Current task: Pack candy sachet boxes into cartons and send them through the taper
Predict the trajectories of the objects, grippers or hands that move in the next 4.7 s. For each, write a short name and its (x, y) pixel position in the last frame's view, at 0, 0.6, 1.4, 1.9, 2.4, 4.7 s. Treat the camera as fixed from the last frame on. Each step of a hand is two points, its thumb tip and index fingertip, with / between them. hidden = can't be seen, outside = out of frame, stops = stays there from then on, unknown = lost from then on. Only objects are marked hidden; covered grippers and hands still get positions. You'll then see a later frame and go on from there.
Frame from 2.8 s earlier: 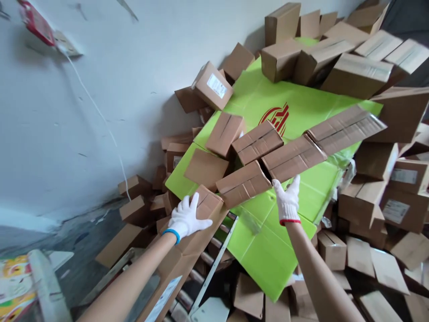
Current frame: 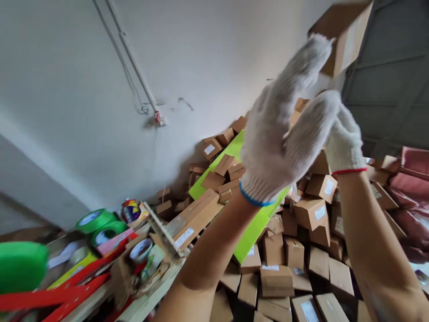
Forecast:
taped brown carton with white label: (229, 191) (229, 191) (233, 191) (257, 212) (215, 146) hidden
taped brown cardboard carton: (237, 172) (237, 172) (237, 172) (237, 172) (237, 172) (229, 161)
taped brown cardboard carton: (204, 206) (204, 206) (203, 202) (203, 201) (201, 200) (195, 195)
left hand: (315, 111)/(316, 62) (211, 206)/(208, 202) (205, 213)/(199, 197) stops
right hand: (333, 121)/(339, 118) (252, 240)/(259, 228) (233, 199)/(225, 187) (252, 213)/(261, 207) (221, 176)/(224, 178) (211, 177)/(212, 172)

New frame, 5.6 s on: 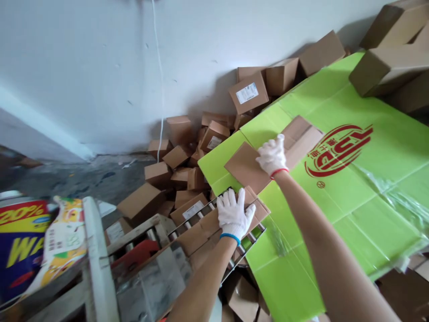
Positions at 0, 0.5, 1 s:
taped brown cardboard carton: (297, 142) (288, 139) (279, 136)
plain brown cardboard carton: (247, 166) (247, 166) (234, 164)

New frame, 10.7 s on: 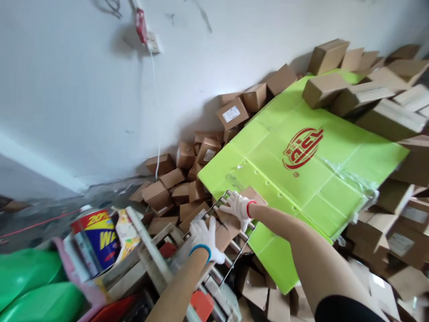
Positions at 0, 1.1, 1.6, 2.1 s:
taped brown cardboard carton: (214, 237) (335, 253) hidden hidden
left hand: (219, 264)/(210, 218) (362, 306)/(349, 224) unknown

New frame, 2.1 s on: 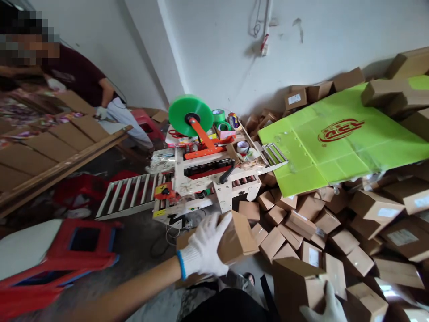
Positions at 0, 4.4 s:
left hand: (225, 272)/(227, 214) (92, 160)/(98, 164)
right hand: (300, 298)/(317, 264) (115, 171)/(127, 165)

